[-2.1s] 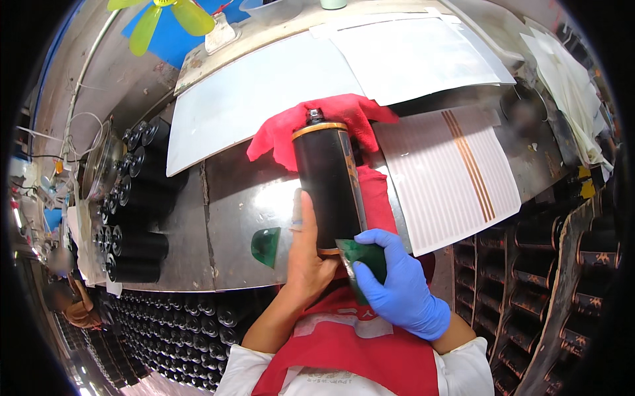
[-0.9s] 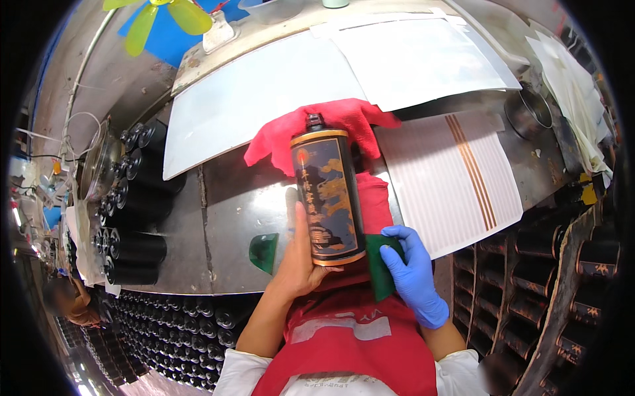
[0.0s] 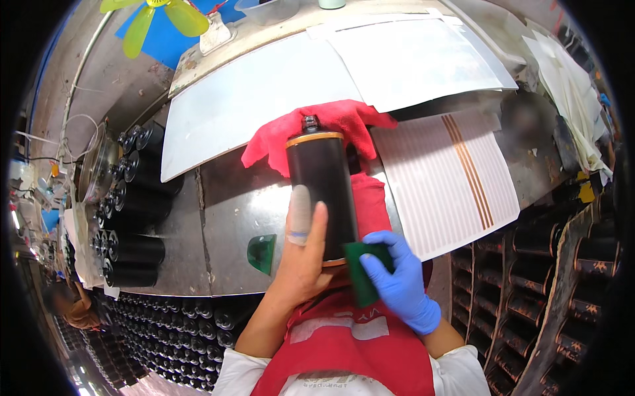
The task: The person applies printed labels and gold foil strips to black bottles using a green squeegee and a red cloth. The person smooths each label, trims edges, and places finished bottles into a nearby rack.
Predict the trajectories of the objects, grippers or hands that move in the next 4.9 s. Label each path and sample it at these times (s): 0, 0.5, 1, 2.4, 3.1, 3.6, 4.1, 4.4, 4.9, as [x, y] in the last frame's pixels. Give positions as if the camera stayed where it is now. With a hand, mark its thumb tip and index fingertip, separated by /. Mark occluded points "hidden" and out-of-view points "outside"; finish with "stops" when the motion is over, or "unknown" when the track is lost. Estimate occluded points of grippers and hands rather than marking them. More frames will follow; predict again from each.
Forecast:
black bottle with printed label and gold bands: [322, 196] [325, 197] [326, 193] [545, 391] hidden hidden hidden hidden hidden
green squeegee: [365, 270] [374, 265] [389, 260] hidden [525, 346] [472, 263] [423, 258] [401, 269] [386, 247]
plain black bottle: [131, 274] [131, 274] [131, 274] [131, 274] [131, 274] [131, 274] [183, 273] [274, 263] [331, 189]
left hand: [344, 256]/[314, 199] [329, 253]/[294, 205] [357, 276]/[372, 260] [340, 285]/[345, 273] [349, 278]/[353, 259] [110, 238]/[102, 236] [122, 257]/[119, 257] [222, 236]/[215, 216] [346, 230]/[300, 180]
right hand: [364, 258]/[369, 240] [372, 252]/[377, 233] [393, 243]/[391, 227] unknown

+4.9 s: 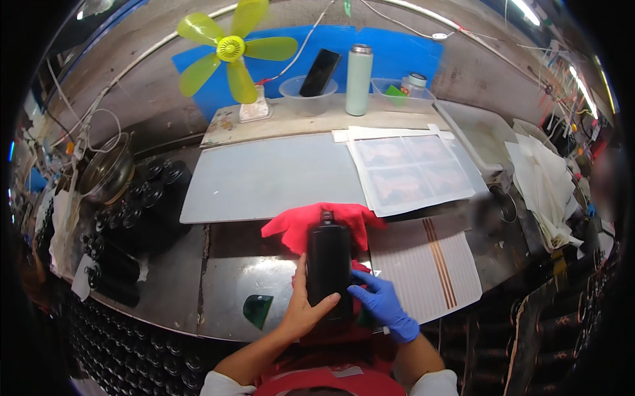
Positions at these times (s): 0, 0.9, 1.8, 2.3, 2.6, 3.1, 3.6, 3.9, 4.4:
green squeegee: [365, 316] [369, 165] [484, 161] [465, 183] [491, 218] [475, 207] [431, 209] [459, 196] [464, 192]
translucent white cover sheet: [411, 171] [416, 172] [445, 170] [454, 163] [456, 174] [444, 167] [441, 168] [439, 162] [444, 167]
printed label: [446, 181] hidden hidden [444, 172] [435, 174] hidden hidden hidden [440, 179]
right hand: [356, 286]/[357, 267] [357, 145]/[368, 144] [474, 140]/[476, 145] [450, 157]/[463, 161] [485, 194]/[488, 201] [466, 180]/[470, 182] [420, 188]/[421, 171] [446, 177]/[434, 165] [453, 169]/[442, 159]

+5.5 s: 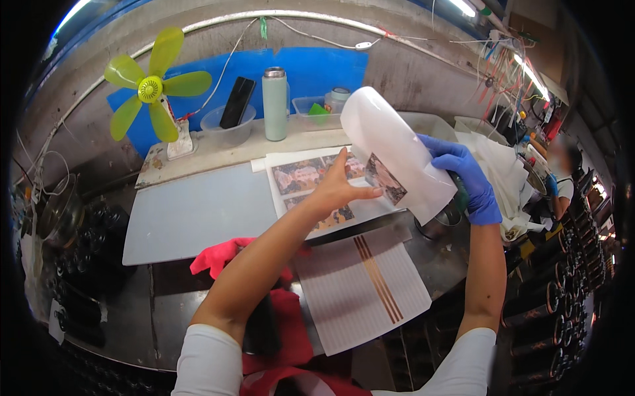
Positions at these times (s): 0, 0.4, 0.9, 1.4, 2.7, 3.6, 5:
green squeegee: [458, 194] [498, 188] [535, 195] [483, 199] [443, 198] hidden hidden
translucent white cover sheet: [397, 150] [441, 157] [481, 173] [396, 193] [483, 186] hidden hidden
printed label: [385, 180] [403, 180] [455, 210] [366, 255] [426, 176] hidden hidden
left hand: [374, 192]/[350, 150] [351, 204]/[352, 192] [370, 214]/[365, 187] [354, 245]/[363, 222] [212, 303]/[201, 267] [229, 316]/[226, 303] [280, 322]/[274, 312]
right hand: [437, 164]/[415, 142] [492, 157]/[479, 138] [522, 160]/[503, 143] [483, 154]/[469, 144] [429, 166]/[431, 162] [391, 211]/[394, 205] [289, 300]/[289, 290]

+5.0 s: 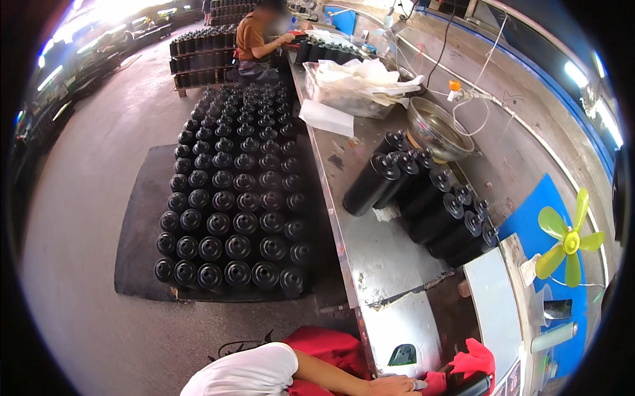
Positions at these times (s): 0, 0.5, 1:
left hand: outside outside/[429, 387] outside/[433, 384]

